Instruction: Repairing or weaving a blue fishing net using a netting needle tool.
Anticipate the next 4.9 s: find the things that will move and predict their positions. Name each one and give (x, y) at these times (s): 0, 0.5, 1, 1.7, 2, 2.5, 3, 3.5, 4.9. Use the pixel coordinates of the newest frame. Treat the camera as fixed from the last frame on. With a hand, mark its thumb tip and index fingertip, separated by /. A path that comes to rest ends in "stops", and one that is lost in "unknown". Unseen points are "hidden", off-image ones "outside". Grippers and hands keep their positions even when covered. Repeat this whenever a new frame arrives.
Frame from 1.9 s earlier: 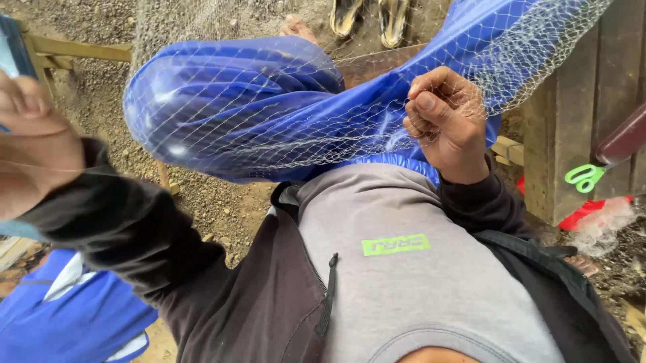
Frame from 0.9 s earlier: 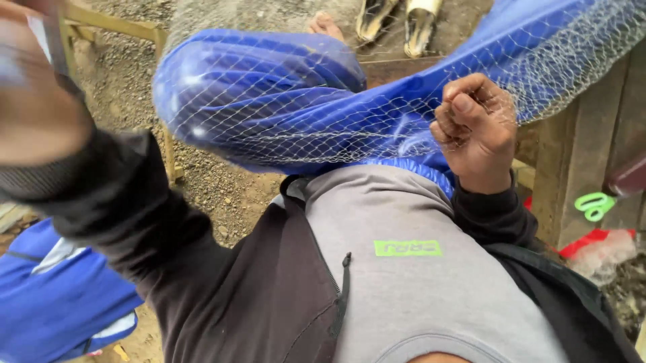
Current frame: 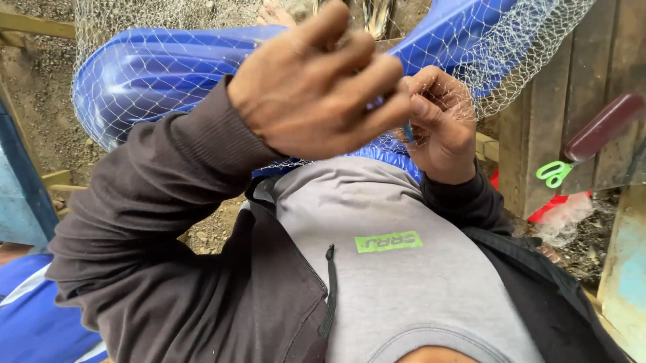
blue netting needle: (389, 111) (396, 151) (283, 250) (192, 309) (109, 311) (55, 243) (65, 225) (82, 252) hidden
white mesh fishing net: (212, 71) (296, 89) (309, 91) (311, 92) (319, 90) (325, 92) (335, 90) (333, 89) (353, 89)
left hand: (394, 76)/(394, 74) (415, 172)/(420, 186) (274, 233)/(293, 192) (211, 282)/(250, 233) (183, 275)/(203, 256) (120, 217)/(164, 192) (137, 204)/(174, 166) (150, 230)/(183, 200) (291, 105)/(314, 118)
right hand: (416, 104)/(412, 98) (391, 88)/(388, 90) (403, 97)/(404, 80) (393, 92)/(399, 82) (394, 109)/(398, 91) (404, 110)/(406, 101) (417, 108)/(420, 99) (419, 104)/(415, 99) (423, 108)/(432, 102)

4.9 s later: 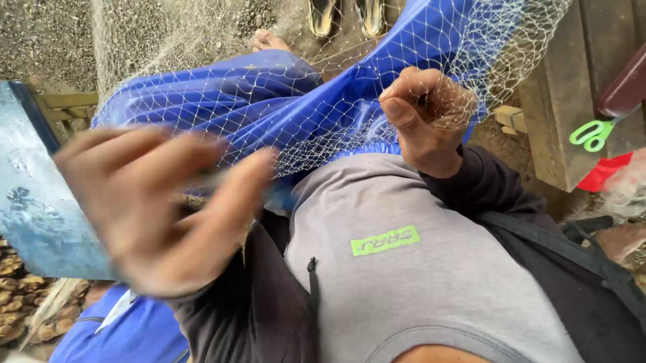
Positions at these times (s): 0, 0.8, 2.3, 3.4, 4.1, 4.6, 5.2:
blue netting needle: hidden (373, 101) (351, 92) (216, 332) (214, 113) (329, 161) (314, 173)
white mesh fishing net: (313, 106) (254, 107) (218, 112) (303, 112) (308, 110) (297, 104) (302, 102)
left hand: (242, 143)/(254, 153) (362, 95)/(368, 83) (331, 79)/(335, 69) (241, 289)/(229, 293) (205, 112)/(239, 57) (324, 139)/(329, 103) (321, 139)/(328, 128)
right hand: (387, 106)/(394, 99) (392, 115)/(392, 104) (390, 99)/(385, 96) (368, 101)/(365, 98) (371, 104)/(367, 100) (367, 106)/(364, 103) (366, 125)/(365, 119)

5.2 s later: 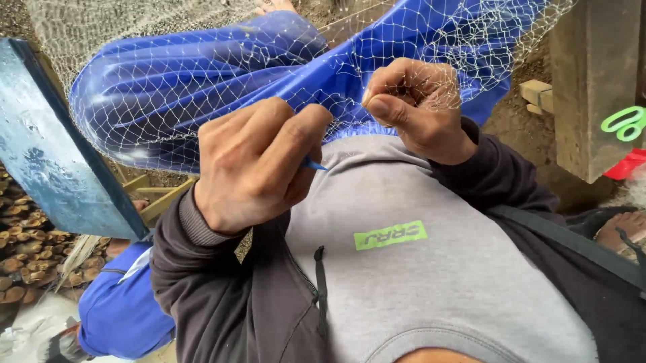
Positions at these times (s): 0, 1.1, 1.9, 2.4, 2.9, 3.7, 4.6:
blue netting needle: (311, 164) (336, 119) (311, 146) (316, 166) (301, 174) (351, 50) (375, 92)
white mesh fishing net: (303, 81) (356, 62) (335, 69) (312, 76) (307, 81) (216, 101) (264, 86)
left hand: (320, 126)/(327, 115) (323, 42)/(341, 25) (301, 78)/(316, 63) (311, 108)/(328, 101) (341, 157)/(354, 156) (350, 45)/(345, 29) (403, 101)/(411, 73)
right hand: (374, 109)/(373, 103) (379, 101)/(378, 96) (381, 101)/(379, 92) (394, 83)/(392, 73) (401, 84)/(402, 75) (408, 70)/(413, 60) (390, 85)/(392, 62)

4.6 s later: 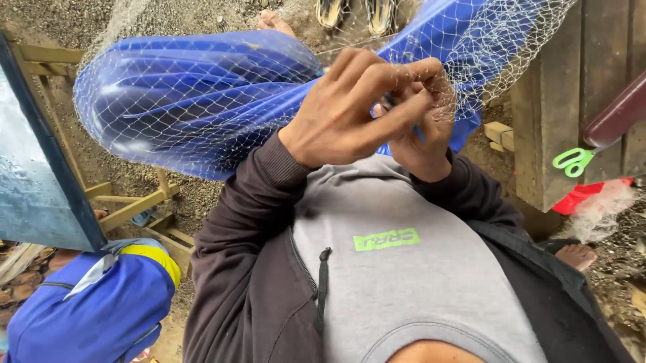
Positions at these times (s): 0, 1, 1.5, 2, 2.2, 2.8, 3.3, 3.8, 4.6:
blue netting needle: (389, 105) (335, 41) (372, 81) (377, 100) (352, 104) (290, 178) (278, 222) (246, 216) (179, 204)
white mesh fishing net: (283, 91) (354, 104) (223, 78) (227, 80) (234, 79) (317, 92) (306, 99) (271, 102) (298, 100)
left hand: (411, 115)/(423, 91) (358, 33)/(363, 28) (373, 69)/(374, 68) (383, 97)/(385, 86) (371, 138)/(382, 94) (277, 190)/(286, 161) (288, 226)/(298, 212) (252, 182)/(252, 201) (204, 192)/(197, 173)
right hand: (397, 102)/(401, 83) (408, 89)/(402, 82) (410, 91)/(403, 87) (405, 91)/(402, 86) (402, 89)/(397, 85) (394, 84)/(389, 83) (381, 81)/(377, 80) (328, 93)/(326, 90) (388, 68)/(382, 60)

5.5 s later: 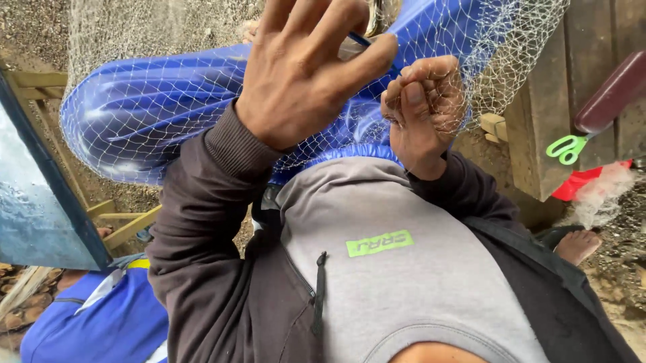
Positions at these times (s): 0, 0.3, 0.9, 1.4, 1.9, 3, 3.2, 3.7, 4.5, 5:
blue netting needle: (356, 42) (357, 46) (371, 91) (365, 208) (311, 62) (399, 180) (359, 181) (380, 202) (414, 262) (364, 287)
white mesh fishing net: (222, 96) (217, 100) (268, 103) (299, 101) (194, 106) (295, 105) stops
left hand: (375, 39)/(381, 43) (372, 43)/(382, 45) (398, 94)/(400, 73) (383, 197)/(391, 197) (326, 42)/(349, 46) (409, 148)/(412, 149) (424, 224)/(419, 232) (374, 183)/(390, 157) (424, 233)/(459, 211) (391, 288)/(435, 254)
right hand: (411, 87)/(412, 78) (407, 87)/(408, 78) (390, 92)/(390, 81) (387, 66)/(385, 66) (388, 78)/(387, 75) (378, 74)/(379, 69) (373, 64)/(372, 63) (382, 62)/(380, 60) (389, 67)/(392, 63) (379, 69)/(382, 67)

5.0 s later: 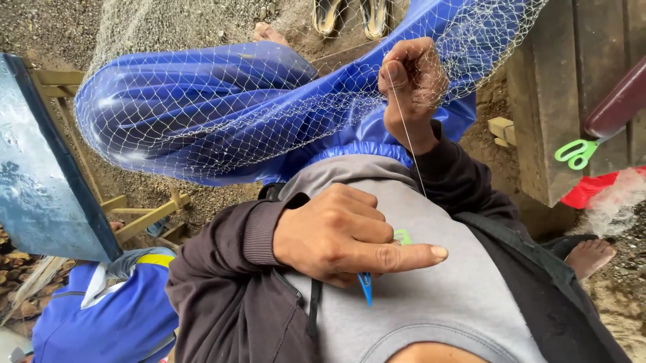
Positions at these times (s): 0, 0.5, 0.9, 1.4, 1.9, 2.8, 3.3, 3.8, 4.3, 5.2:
blue netting needle: (364, 282) (249, 245) (199, 129) (294, 77) (317, 51) (362, 65) (345, 147) (332, 210) (332, 195) (331, 190)
white mesh fishing net: (303, 101) (307, 96) (320, 95) (366, 92) (385, 93) (255, 96) (306, 93) (311, 97) (306, 103) (297, 102)
left hand: (391, 284)/(438, 252) (303, 230)/(341, 224) (218, 124)/(218, 101) (317, 50)/(334, 56) (372, 62)/(373, 66) (421, 127)/(435, 120) (305, 167)/(294, 123) (348, 182)/(371, 165) (337, 171)/(357, 151) (333, 167)/(350, 147)
right hand: (387, 65)/(391, 63) (380, 71)/(381, 71) (424, 73)/(419, 72) (409, 81)/(407, 76) (406, 95)/(412, 86) (384, 85)/(396, 77) (409, 58)/(405, 51) (387, 68)/(388, 57) (387, 73)/(383, 69) (382, 74)/(380, 70)

